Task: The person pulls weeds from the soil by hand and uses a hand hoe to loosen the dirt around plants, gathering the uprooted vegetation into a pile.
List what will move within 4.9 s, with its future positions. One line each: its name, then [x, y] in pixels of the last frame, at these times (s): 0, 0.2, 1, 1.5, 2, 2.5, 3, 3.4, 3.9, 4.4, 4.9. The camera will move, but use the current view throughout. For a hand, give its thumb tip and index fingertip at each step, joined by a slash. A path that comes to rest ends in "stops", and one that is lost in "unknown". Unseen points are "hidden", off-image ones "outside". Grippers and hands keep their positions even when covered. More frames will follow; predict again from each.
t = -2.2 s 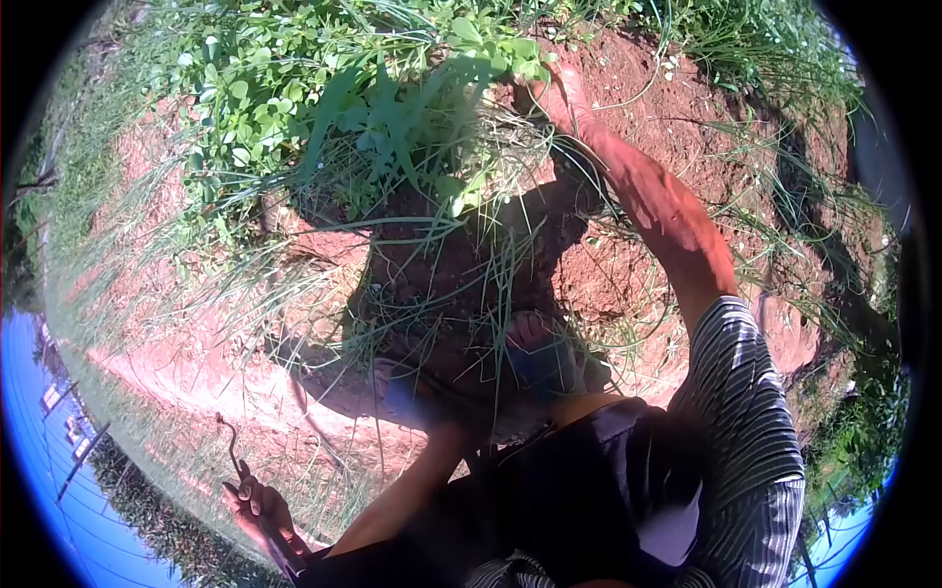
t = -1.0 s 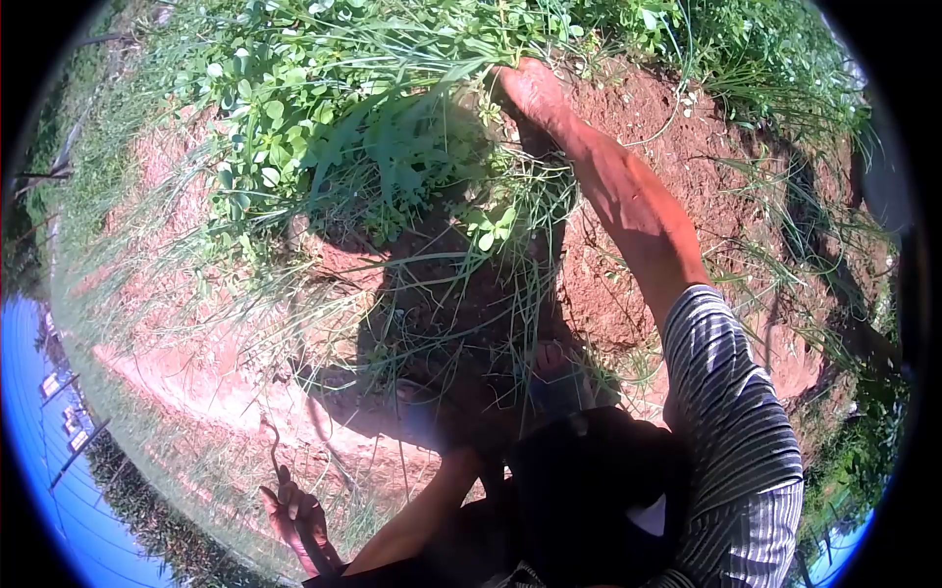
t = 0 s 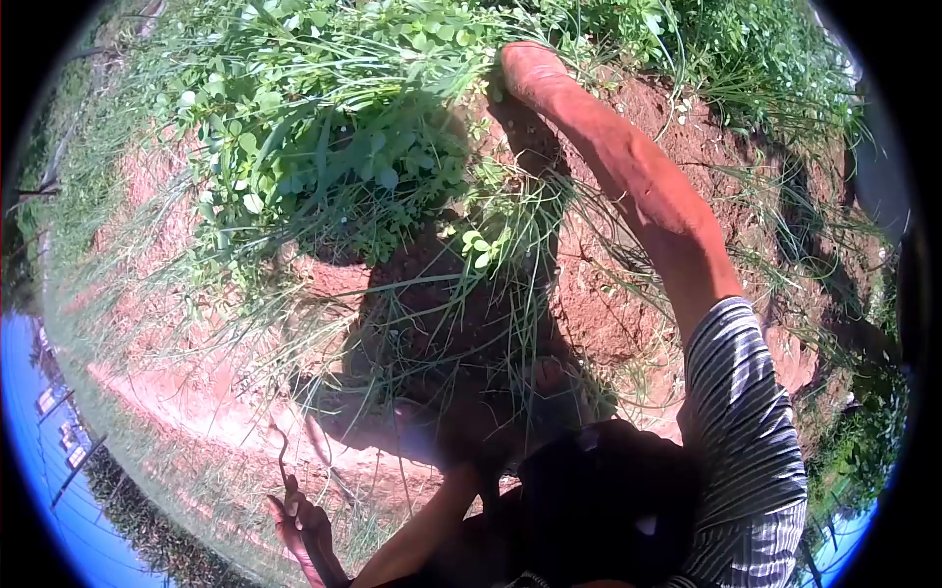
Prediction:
bunch of leafy weeds and grass: [464, 51] [464, 47] [420, 39] [420, 38] [483, 8] [429, 30] [447, 23] [390, 54] [465, 30] [447, 45] outside
right hand: [509, 71]/[510, 69] [503, 48]/[513, 51] [444, 60]/[447, 42] [447, 55]/[445, 50] [479, 49]/[500, 45] [441, 29]/[447, 13] [456, 52]/[469, 48] [422, 68]/[424, 50] [470, 60]/[468, 58] [458, 26]/[459, 30] [518, 1]/[501, 8]

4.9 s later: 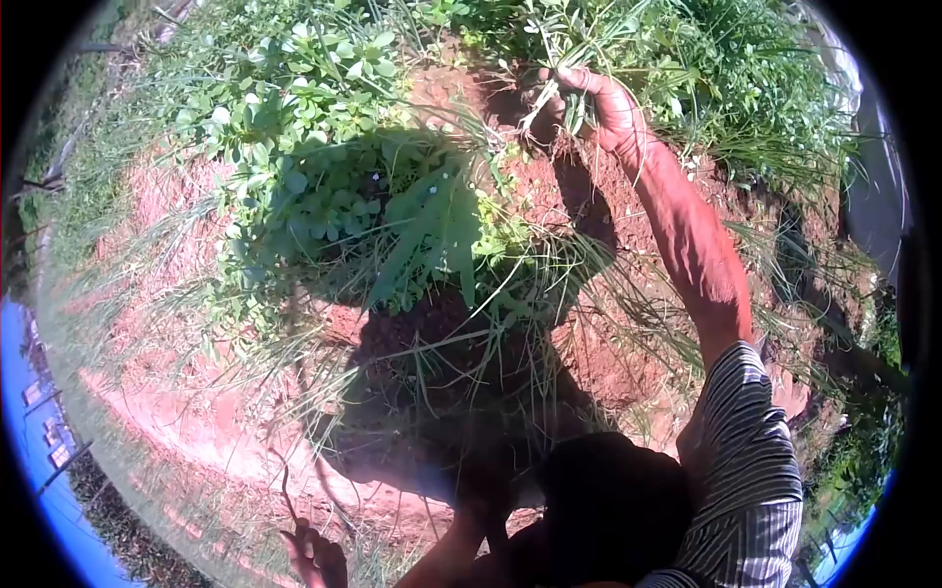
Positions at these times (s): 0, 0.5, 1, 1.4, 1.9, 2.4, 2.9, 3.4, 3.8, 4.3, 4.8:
hand hoe with curved metal neck: [299, 526] [246, 478] [292, 507] [257, 523] [236, 527] [381, 475] [391, 489] [402, 475] [335, 467] [294, 505] [297, 501]
bunch of leafy weeds and grass: [571, 51] [344, 326] [386, 420] [396, 443] hidden hidden hidden hidden hidden hidden hidden
green onion sprig: hidden [366, 341] [313, 426] [195, 477] [185, 436] [418, 410] [479, 390] [480, 413] [689, 231] [588, 110] [492, 116]
left hand: [282, 533]/[301, 520] [276, 489]/[295, 483] [306, 503]/[326, 502] [255, 526]/[260, 519] [266, 537]/[276, 532] [421, 498]/[430, 492] [426, 506]/[434, 498] [435, 495]/[436, 475] [366, 488]/[381, 474] [321, 514]/[310, 499] [328, 510]/[318, 494]
right hand: [567, 70]/[549, 74] [357, 407]/[347, 381] [391, 434]/[355, 415] [480, 513]/[479, 488] unknown

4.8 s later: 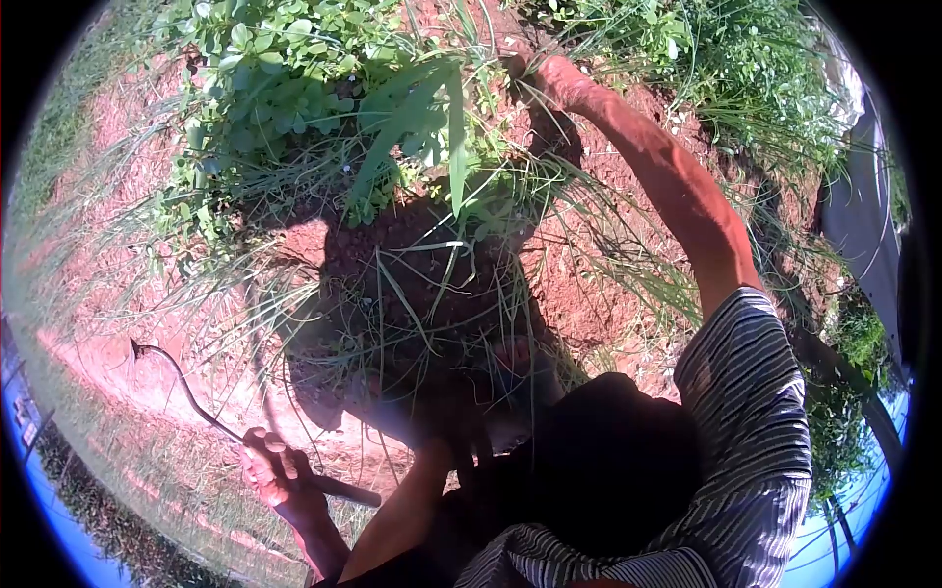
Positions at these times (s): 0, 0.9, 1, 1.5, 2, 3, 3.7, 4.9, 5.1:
hand hoe with curved metal neck: [238, 440] [239, 415] [237, 424] [240, 433] [246, 446] [253, 446] [253, 438] [255, 461] [253, 459]
green onion sprig: [478, 37] [476, 45] [469, 40] [469, 45] [458, 40] [452, 40] [452, 40] hidden hidden
bunch of weeds with broad grass blades: [419, 110] [419, 110] [419, 110] [419, 110] [419, 110] [419, 110] [419, 110] [387, 104] [436, 105]
left hand: [273, 449]/[261, 431] [279, 432]/[255, 408] [284, 439]/[256, 416] [261, 447]/[258, 429] [264, 465]/[261, 443] [295, 454]/[283, 447] [278, 451]/[275, 435] [300, 474]/[278, 457] [284, 467]/[278, 455]
right hand: [519, 88]/[520, 71] [510, 78]/[511, 48] [509, 77]/[506, 51] [523, 66]/[520, 57] [509, 47]/[512, 32] [599, 68]/[600, 65] [591, 135]/[583, 122] [460, 81]/[461, 71] [462, 80]/[443, 73]

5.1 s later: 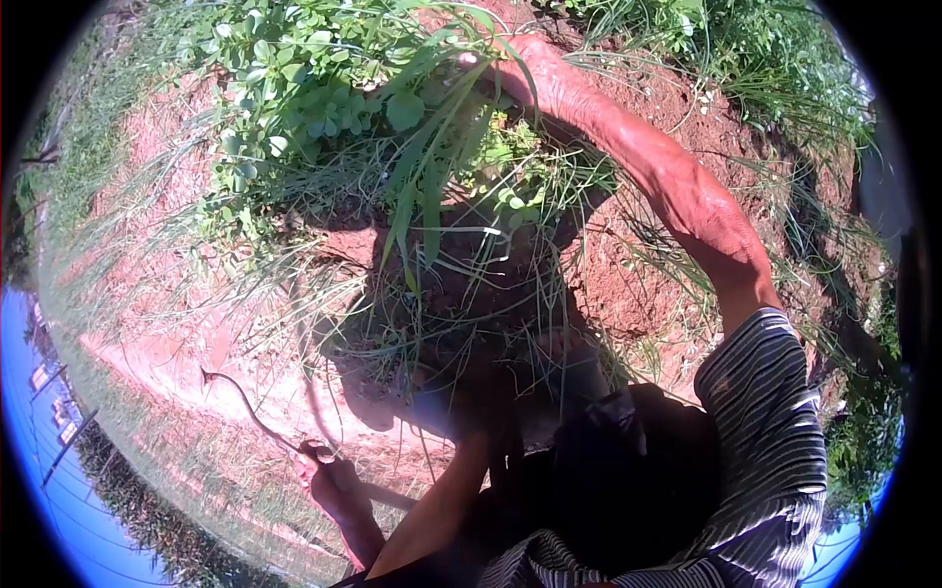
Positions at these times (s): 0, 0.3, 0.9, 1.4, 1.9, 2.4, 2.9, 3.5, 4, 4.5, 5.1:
hand hoe with curved metal neck: [291, 447] [297, 442] [300, 442] [297, 436] [300, 442] [300, 443] [303, 451] [308, 448] [309, 459] stops
bunch of weeds with broad grass blades: [449, 96] [544, 76] [464, 139] [476, 108] [508, 81] [424, 121] [520, 63] [420, 195] [430, 174] [400, 190] [392, 200]
left hand: [322, 455]/[318, 443] [310, 454]/[320, 440] [312, 452]/[321, 439] [304, 450]/[315, 436] [310, 456]/[320, 439] [309, 453]/[316, 437] [328, 462]/[324, 448] [340, 457]/[328, 441] [344, 466]/[327, 450] [338, 466]/[329, 453] [333, 463]/[326, 451]
right hand: [481, 73]/[462, 68] [558, 112]/[556, 107] [527, 129]/[500, 120] [512, 120]/[500, 95] [514, 88]/[500, 75] [460, 115]/[444, 104] [524, 87]/[516, 90] [484, 186]/[449, 188] [457, 173]/[453, 163] [431, 174]/[417, 163] [418, 199]/[405, 178]

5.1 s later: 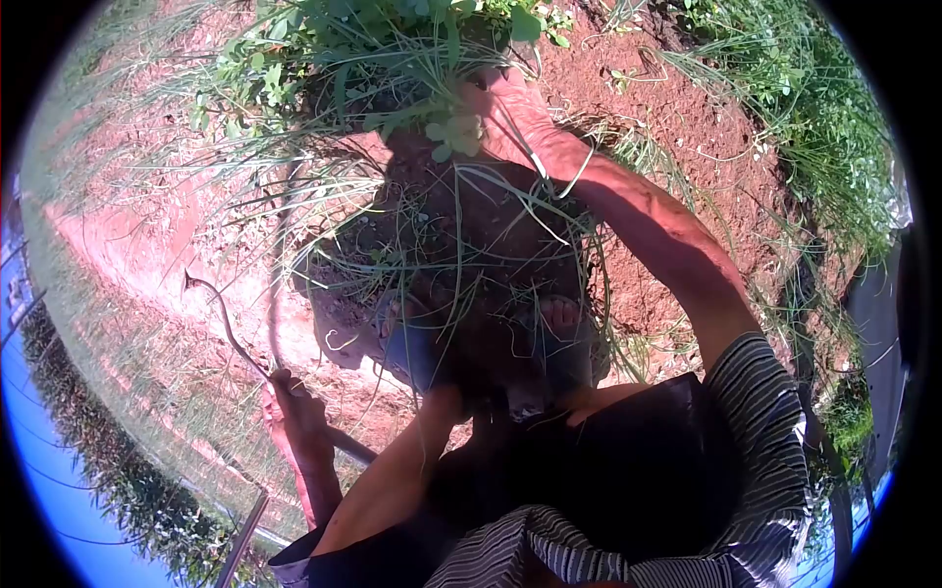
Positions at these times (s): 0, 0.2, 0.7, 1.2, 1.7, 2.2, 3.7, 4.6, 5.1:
hand hoe with curved metal neck: [268, 376] [266, 379] [267, 388] [257, 379] [253, 370] [253, 376] [252, 390] [249, 380] [246, 371]
bunch of weeds with broad grass blades: [449, 110] [430, 105] [419, 129] [418, 128] outside [502, 3] outside outside outside
left hand: [295, 388]/[288, 372] [292, 389]/[290, 377] [281, 395]/[287, 383] [284, 388]/[281, 371] [280, 381]/[265, 358] [275, 385]/[280, 384] [254, 403]/[264, 389] [252, 394]/[263, 381] [249, 385]/[263, 375]
right hand: [478, 120]/[471, 94] [469, 123]/[459, 104] [466, 135]/[447, 118] [463, 134]/[456, 123] [606, 34]/[605, 14] [563, 45]/[550, 28] [526, 9]/[520, 7] outside outside

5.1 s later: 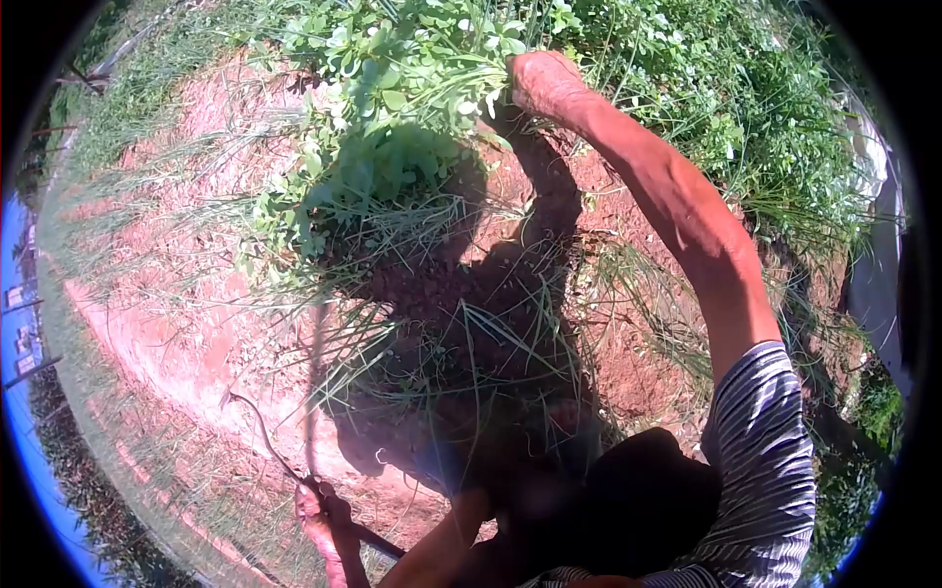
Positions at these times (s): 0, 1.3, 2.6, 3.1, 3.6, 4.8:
hand hoe with curved metal neck: [299, 479] [237, 551] [241, 516] [243, 518] [246, 518] [250, 515]
bunch of weeds with broad grass blades: [464, 76] [414, 152] [420, 144] [383, 171] [419, 147] [412, 134]
left hand: [303, 491]/[313, 483] [239, 555]/[247, 544] [242, 524]/[251, 515] [245, 524]/[253, 514] [252, 523]/[256, 516] [256, 522]/[262, 515]
right hand: [522, 91]/[524, 85] [455, 178]/[440, 164] [446, 149]/[453, 133] [417, 183]/[401, 170] [442, 149]/[444, 147] [445, 138]/[436, 137]

